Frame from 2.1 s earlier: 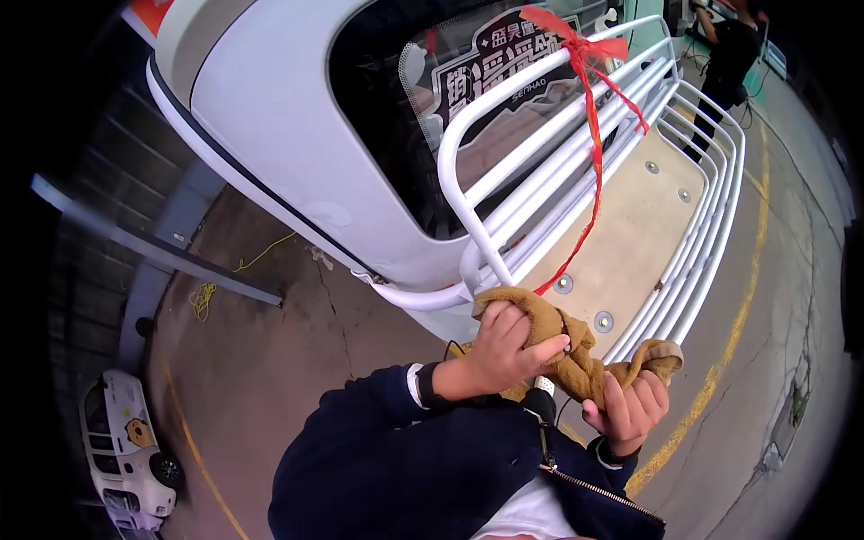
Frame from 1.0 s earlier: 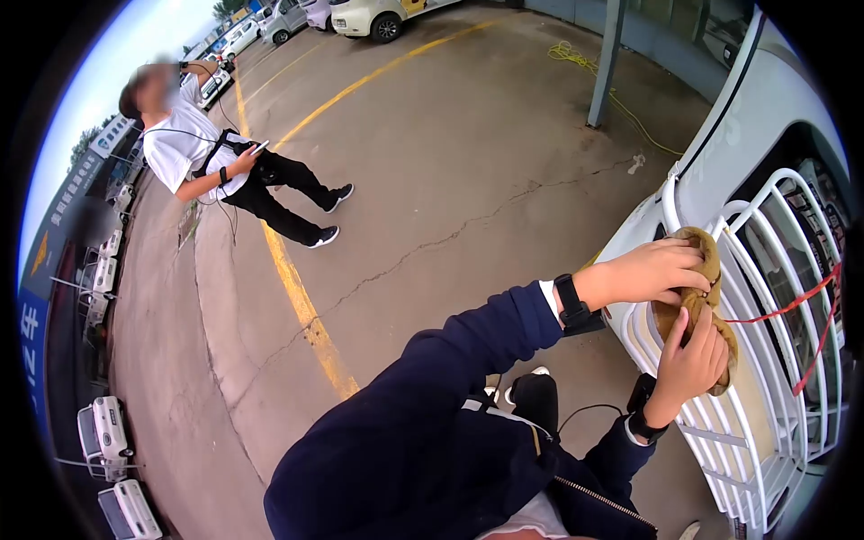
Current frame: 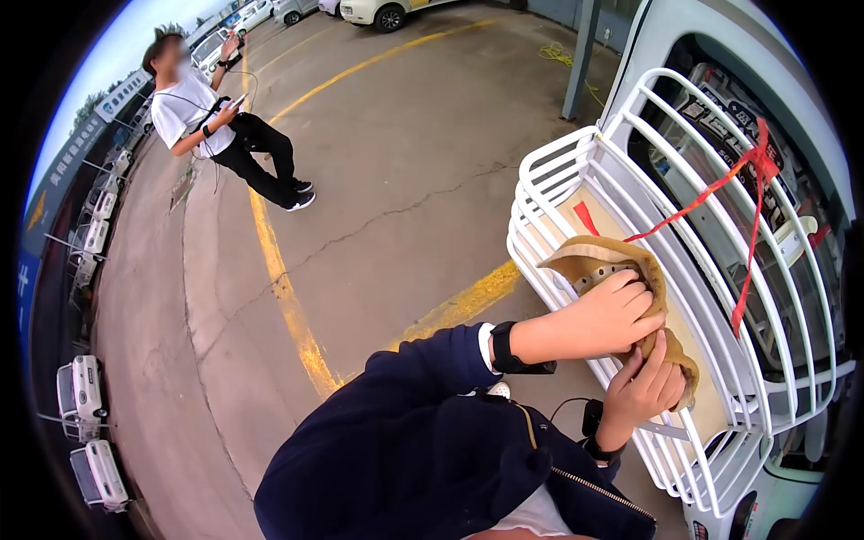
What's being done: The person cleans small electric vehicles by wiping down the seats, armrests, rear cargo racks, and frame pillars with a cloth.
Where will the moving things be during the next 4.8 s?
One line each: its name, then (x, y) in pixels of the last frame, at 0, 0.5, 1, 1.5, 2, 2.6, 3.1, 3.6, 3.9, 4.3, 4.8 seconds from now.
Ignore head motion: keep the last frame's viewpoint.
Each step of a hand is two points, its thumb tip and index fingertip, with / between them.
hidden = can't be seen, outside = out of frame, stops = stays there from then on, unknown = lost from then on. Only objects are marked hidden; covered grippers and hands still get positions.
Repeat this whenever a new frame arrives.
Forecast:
mustard-brown cleaning cloth: (648, 300) (585, 239) (601, 256) (528, 190) (534, 199) (528, 192) (521, 203) (548, 176) (554, 170) (517, 216) (522, 210)
left hand: (634, 336)/(660, 314) (574, 249)/(581, 218) (568, 275)/(591, 247) (515, 200)/(520, 160) (511, 201)/(527, 182) (505, 181)/(510, 172) (511, 191)/(521, 176) (558, 178)/(567, 168) (550, 169)/(567, 151) (510, 199)/(518, 202) (519, 195)/(533, 205)
right hand: (642, 345)/(661, 331) (577, 273)/(594, 247) (587, 302)/(613, 264) (503, 218)/(496, 186) (513, 233)/(516, 206) (524, 202)/(545, 191) (520, 205)/(540, 206) (546, 171)/(562, 171) (546, 175)/(557, 175) (509, 220)/(510, 226) (515, 198)/(521, 195)

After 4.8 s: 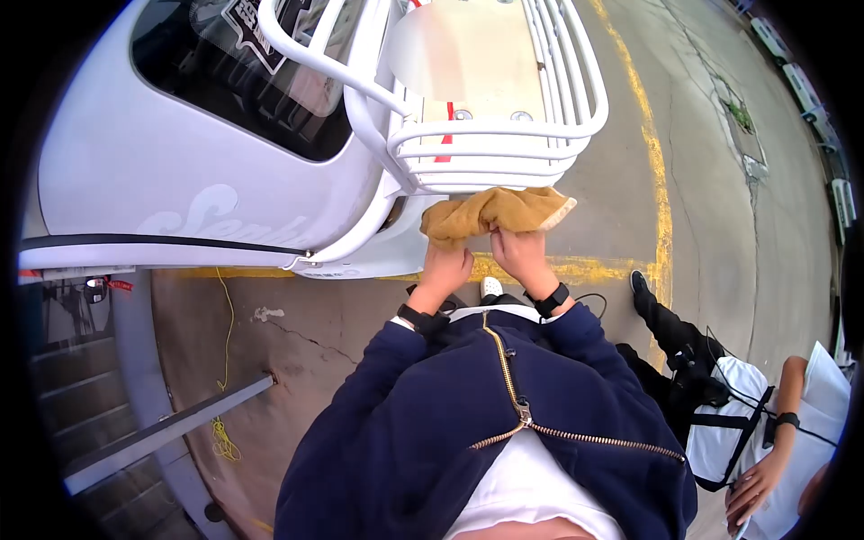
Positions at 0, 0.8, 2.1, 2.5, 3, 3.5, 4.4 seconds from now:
mustard-brown cleaning cloth: (497, 213) (514, 203) (273, 233) (293, 255) (287, 276) (314, 338) (260, 262)
left hand: (469, 248)/(468, 221) (501, 241)/(497, 218) (253, 228)/(253, 208) (283, 229)/(278, 211) (277, 284)/(275, 268) (278, 335)/(278, 331) (245, 293)/(244, 292)
right hand: (500, 225)/(497, 217) (539, 210)/(537, 194) (268, 247)/(264, 225) (316, 276)/(303, 256) (309, 290)/(306, 267) (356, 358)/(364, 349) (293, 275)/(298, 270)

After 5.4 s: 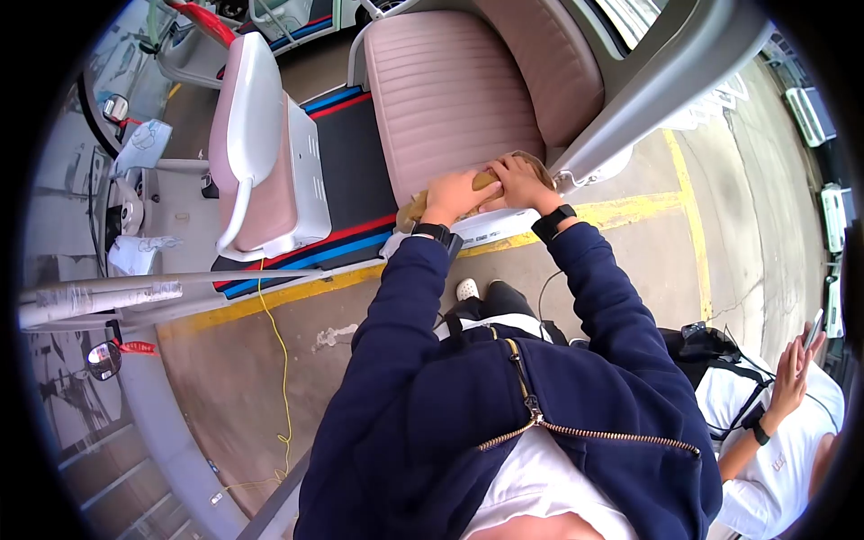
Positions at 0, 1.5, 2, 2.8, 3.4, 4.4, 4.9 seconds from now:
mustard-brown cleaning cloth: (482, 182) (493, 193) (493, 259) (553, 253) (697, 81) (575, 175) (572, 182)
left hand: (499, 186)/(475, 182) (491, 211)/(477, 178) (464, 261)/(493, 232) (525, 220)/(561, 202) outside (548, 171)/(544, 159) (545, 177)/(538, 162)
right hand: (485, 213)/(485, 171) (495, 215)/(502, 179) (504, 258)/(510, 248) (555, 294)/(576, 285) (719, 108)/(792, 99) (566, 181)/(601, 162) (575, 186)/(602, 165)

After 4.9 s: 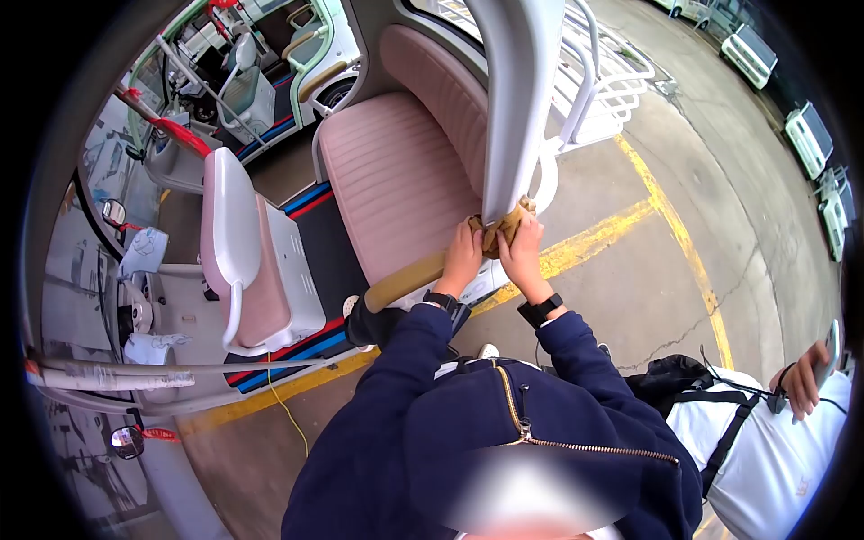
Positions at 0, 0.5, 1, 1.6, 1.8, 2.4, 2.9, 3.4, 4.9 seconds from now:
mustard-brown cleaning cloth: (501, 229) (509, 141) (504, 153) (507, 181) (509, 172) (526, 112) (511, 176) (523, 125) (523, 219)
left hand: (477, 233)/(471, 221) (485, 151)/(476, 117) (479, 158)/(476, 129) (490, 167)/(479, 132) (497, 160)/(477, 124) unknown
right hand: (502, 232)/(518, 205) (506, 136)/(549, 94) (495, 150)/(541, 111) (512, 192)/(536, 152) (516, 190)/(540, 145) (508, 108)/(554, 70) (493, 173)/(532, 146) (514, 126)/(550, 83) (592, 316)/(609, 286)

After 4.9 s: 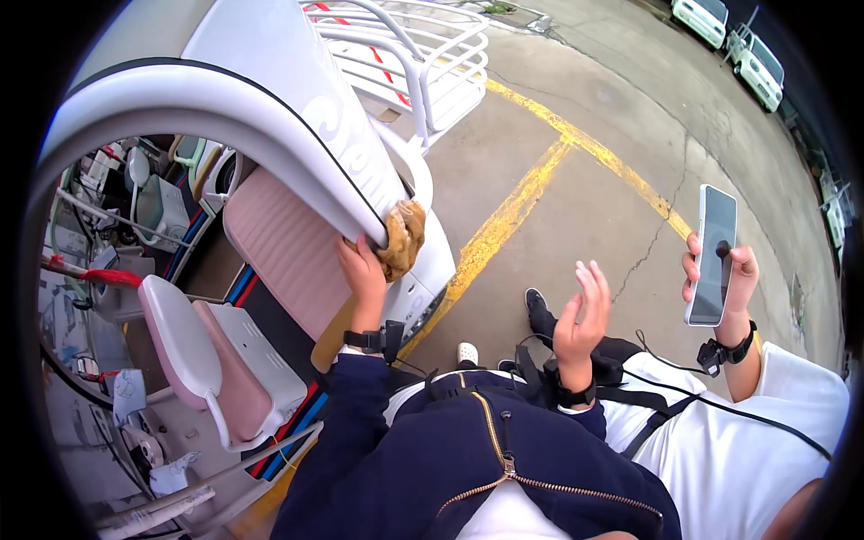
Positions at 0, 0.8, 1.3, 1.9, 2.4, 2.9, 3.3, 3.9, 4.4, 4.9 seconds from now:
mustard-brown cleaning cloth: (401, 239) (402, 239) (402, 241) (353, 237) (338, 171) (397, 246) (422, 355) (362, 321) (305, 213) (397, 254)
left hand: (361, 237)/(344, 228) (361, 238)/(346, 227) (357, 238)/(338, 224) (357, 245)/(313, 223) (321, 193)/(281, 176) (399, 289)/(380, 267) (410, 329)/(402, 312) (334, 311)/(331, 291) (255, 225)/(211, 212) (381, 264)/(371, 259)
right hand: (500, 307)/(505, 271) (474, 348)/(484, 337) (491, 350)/(499, 348) (376, 230)/(381, 219) (336, 188)/(352, 135) (402, 266)/(391, 244) (419, 322)/(413, 307) (410, 312)/(399, 304) (338, 213)/(353, 166) (410, 283)/(396, 260)

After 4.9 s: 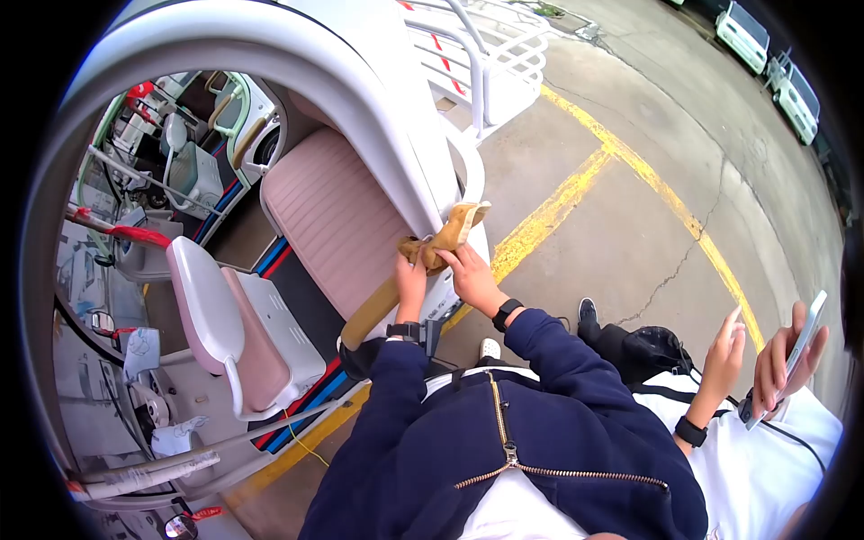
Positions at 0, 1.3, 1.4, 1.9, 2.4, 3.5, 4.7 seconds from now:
mustard-brown cleaning cloth: (444, 239) (419, 184) (423, 194) (434, 234) (439, 243) (446, 236) (424, 184)
left hand: (427, 247)/(416, 241) (398, 193)/(368, 177) (405, 204)/(381, 188) (413, 249)/(412, 244) (422, 266)/(421, 257) (428, 260)/(433, 265) (382, 171)/(335, 159)
right hand: (455, 269)/(445, 244) (403, 200)/(427, 164) (407, 213)/(429, 184) (437, 249)/(443, 216) (447, 256)/(452, 219) (446, 239)/(456, 214) (504, 279)/(490, 244)

